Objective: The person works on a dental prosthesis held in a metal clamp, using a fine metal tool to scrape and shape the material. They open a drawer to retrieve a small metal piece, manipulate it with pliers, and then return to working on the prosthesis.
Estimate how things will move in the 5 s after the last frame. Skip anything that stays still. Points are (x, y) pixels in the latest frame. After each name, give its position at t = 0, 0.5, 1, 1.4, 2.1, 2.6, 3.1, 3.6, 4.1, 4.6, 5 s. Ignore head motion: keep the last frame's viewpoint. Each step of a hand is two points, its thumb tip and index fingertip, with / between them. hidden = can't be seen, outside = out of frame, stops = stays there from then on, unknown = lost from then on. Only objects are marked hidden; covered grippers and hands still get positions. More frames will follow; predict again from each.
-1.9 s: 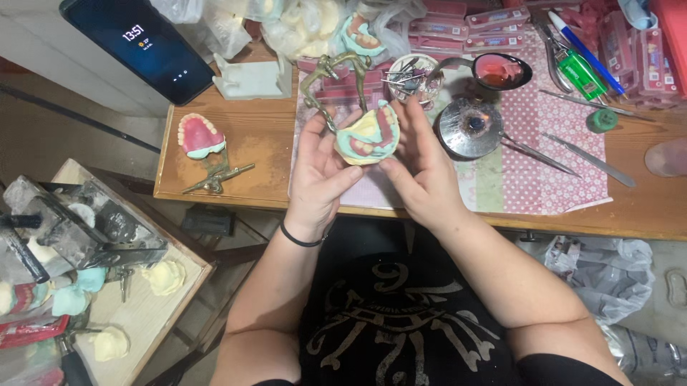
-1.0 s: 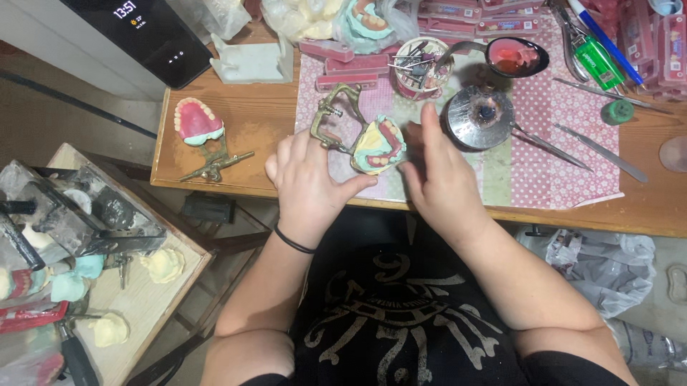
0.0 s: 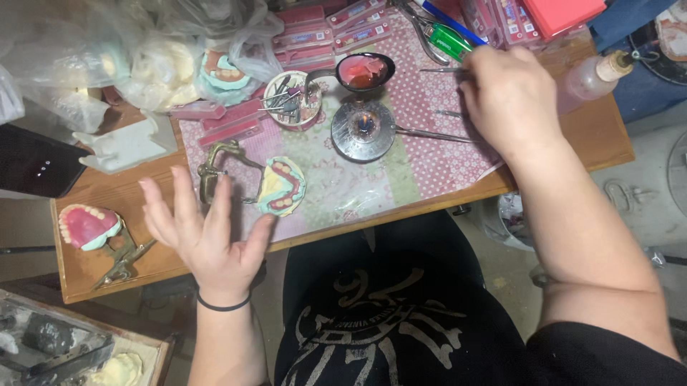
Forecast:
lower denture model on brass articulator: (270, 184) (275, 182) (271, 185) (270, 186) (244, 190) (256, 187) (259, 183) (254, 184) (250, 184) stops
thin metal wax spatula: (442, 71) (421, 73) (481, 98) (420, 168) (433, 94) (461, 117) (253, 186) (227, 151) (232, 151) (208, 159) (218, 167)
left hand: (272, 216)/(226, 176) (281, 215)/(247, 176) (279, 224)/(250, 184) (281, 224)/(253, 189) (257, 228)/(230, 214) (267, 226)/(242, 213) (279, 214)/(255, 211) (269, 209)/(247, 212) stops
right hand: (469, 83)/(473, 68) (459, 63)/(460, 58) (510, 109)/(500, 97) (414, 175)/(411, 171) (458, 100)/(462, 91) (470, 101)/(483, 102) (271, 182)/(277, 165) (250, 173)/(260, 159) (256, 175)/(261, 163) (239, 181)/(240, 178) (246, 189)/(248, 184)

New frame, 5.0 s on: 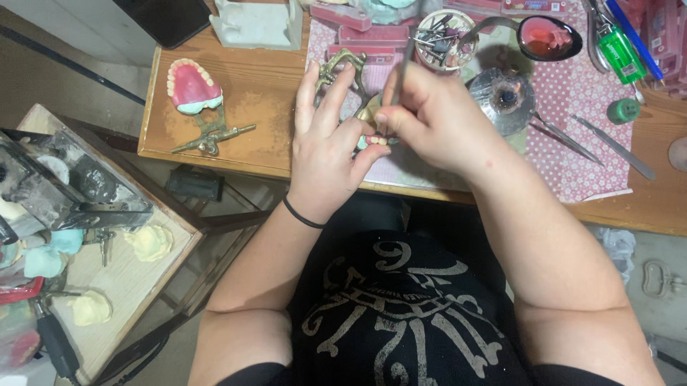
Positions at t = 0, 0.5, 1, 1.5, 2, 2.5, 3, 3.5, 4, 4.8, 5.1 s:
lower denture model on brass articulator: (367, 112) (375, 114) (385, 107) (420, 101) (411, 113) (411, 113) (423, 110) (430, 109) stops
thin metal wax spatula: (401, 71) (445, 184) (621, 134) (606, 90) (616, 98) stops
pointed metal wax knife: (567, 139) (567, 139) (567, 139) (567, 139) (610, 124) (593, 138) (590, 142) (587, 141) (509, 177) (474, 179) (468, 177)
left hand: (393, 142)/(364, 136) (391, 142)/(369, 137) (404, 137)/(397, 135) (448, 130)/(437, 137) (337, 71)/(322, 68) (363, 79)/(341, 100) (433, 150)/(421, 125) (447, 148)/(425, 124) (446, 147)/(428, 127) (447, 144)/(430, 128) (447, 140)/(428, 127)
right hand: (380, 112)/(387, 108) (391, 162)/(404, 159) (657, 125)/(666, 122) (610, 108)/(618, 111) (618, 131)/(606, 128) (551, 120)/(551, 106) (558, 128)/(550, 122) (559, 132)/(552, 126) (474, 173)/(479, 157) (456, 173)/(453, 169) (450, 172)/(449, 170)

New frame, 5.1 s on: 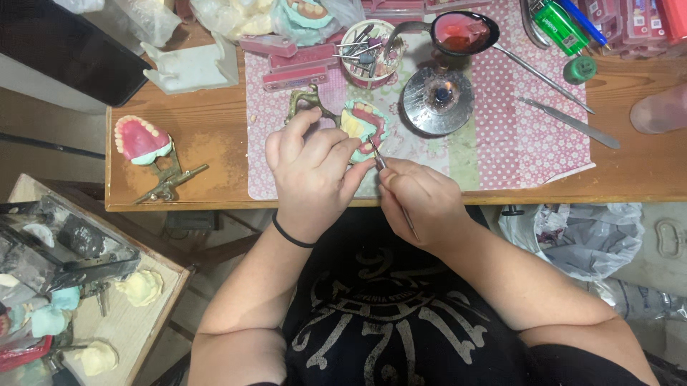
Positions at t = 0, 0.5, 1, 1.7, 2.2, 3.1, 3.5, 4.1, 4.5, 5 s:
pointed metal wax knife: (394, 190) (384, 176) (384, 172) (417, 186) (395, 194) (406, 195) (409, 190) (394, 193) stops
right hand: (384, 184)/(384, 182) (382, 187)/(382, 179) (387, 182)/(386, 183) (394, 174)/(409, 178) (385, 181)/(394, 194) (387, 182)/(400, 191) (387, 178)/(402, 184) (382, 180)/(388, 184) (380, 185)/(383, 182) (383, 179)/(392, 188)

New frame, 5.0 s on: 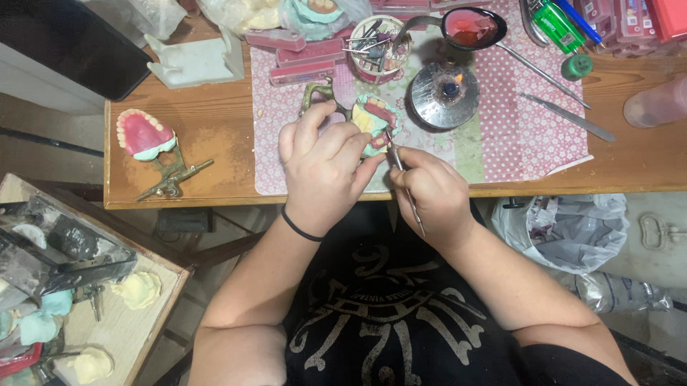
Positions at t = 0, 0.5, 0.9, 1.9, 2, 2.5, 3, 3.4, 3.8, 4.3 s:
lower denture model on brass articulator: (366, 118) (363, 120) (365, 120) (373, 139) (375, 141) (375, 136) (370, 121) (363, 119) stops
pointed metal wax knife: (406, 188) (411, 164) (487, 147) (431, 161) (427, 160) (424, 169) (495, 137) (570, 7) (556, 18) (560, 22)
left hand: (382, 149)/(366, 139) (383, 151)/(364, 141) (383, 151)/(365, 143) (390, 179)/(368, 152) (393, 178)/(369, 152) (395, 173)/(373, 152) (389, 158)/(367, 144) (382, 152)/(360, 137) stops
right hand: (394, 172)/(403, 181) (395, 141)/(395, 137) (459, 95)/(466, 105) (399, 153)/(418, 153) (406, 148)/(418, 160) (407, 142)/(413, 161) (478, 101)/(486, 95) (545, 4)/(531, 3) outside (496, 6)/outside

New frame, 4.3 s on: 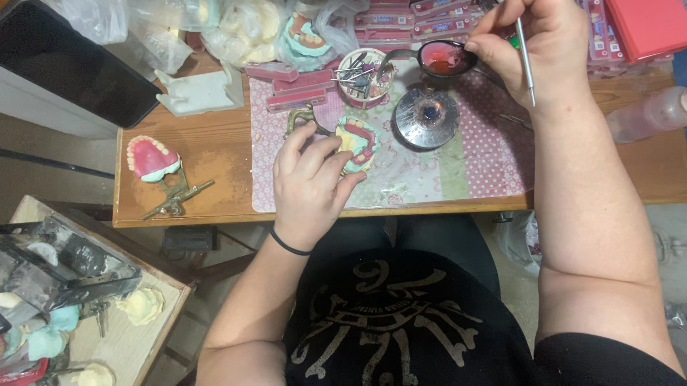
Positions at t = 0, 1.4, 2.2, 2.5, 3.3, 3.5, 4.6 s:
lower denture model on brass articulator: (348, 139) (335, 122) (291, 107) (318, 114) (372, 114) (368, 114) (347, 128)
pointed metal wax knife: (523, 51) (479, 125) (497, 132) stops
translucent pink torch bottle: (649, 116) (649, 116) (649, 116) (649, 116) (649, 116) (650, 116) (407, 173)
left hand: (363, 169)/(347, 156) (351, 163)/(329, 139) (306, 144)/(286, 125) (331, 156)/(308, 128) (381, 158)/(359, 134) (376, 156)/(358, 135) (362, 166)/(346, 146)
right hand: (465, 39)/(505, 26) (488, 130)/(482, 122) (322, 227)/(349, 146) (436, 221)/(483, 164) (640, 148)/outside (631, 122)/(686, 106) (387, 199)/(415, 151)

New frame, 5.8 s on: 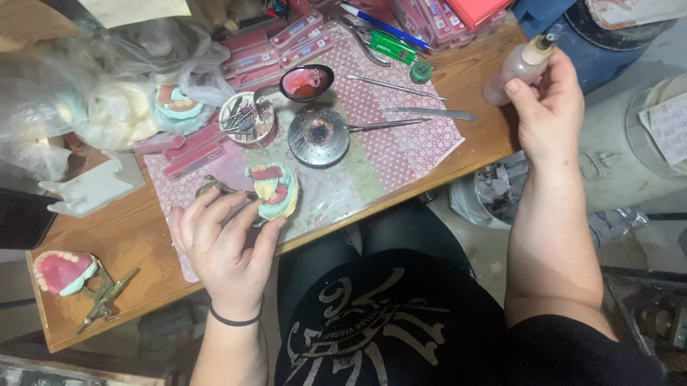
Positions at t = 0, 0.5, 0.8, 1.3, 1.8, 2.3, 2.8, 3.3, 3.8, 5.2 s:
lower denture model on brass articulator: (266, 192) (269, 191) (260, 191) (257, 192) stops
flat steel scalpel: (433, 113) (433, 113) (416, 118) (415, 139) (314, 205) (310, 215) (303, 226) (299, 226) (301, 224) (297, 230)
right hand: (509, 79)/(531, 48) (442, 115)/(436, 106) (446, 126)/(438, 116) (412, 145)/(417, 94) (299, 199)/(297, 187) (303, 207)/(319, 204) (293, 216)/(301, 214) (293, 214)/(299, 216) (294, 210)/(302, 209) (296, 208)/(300, 214)

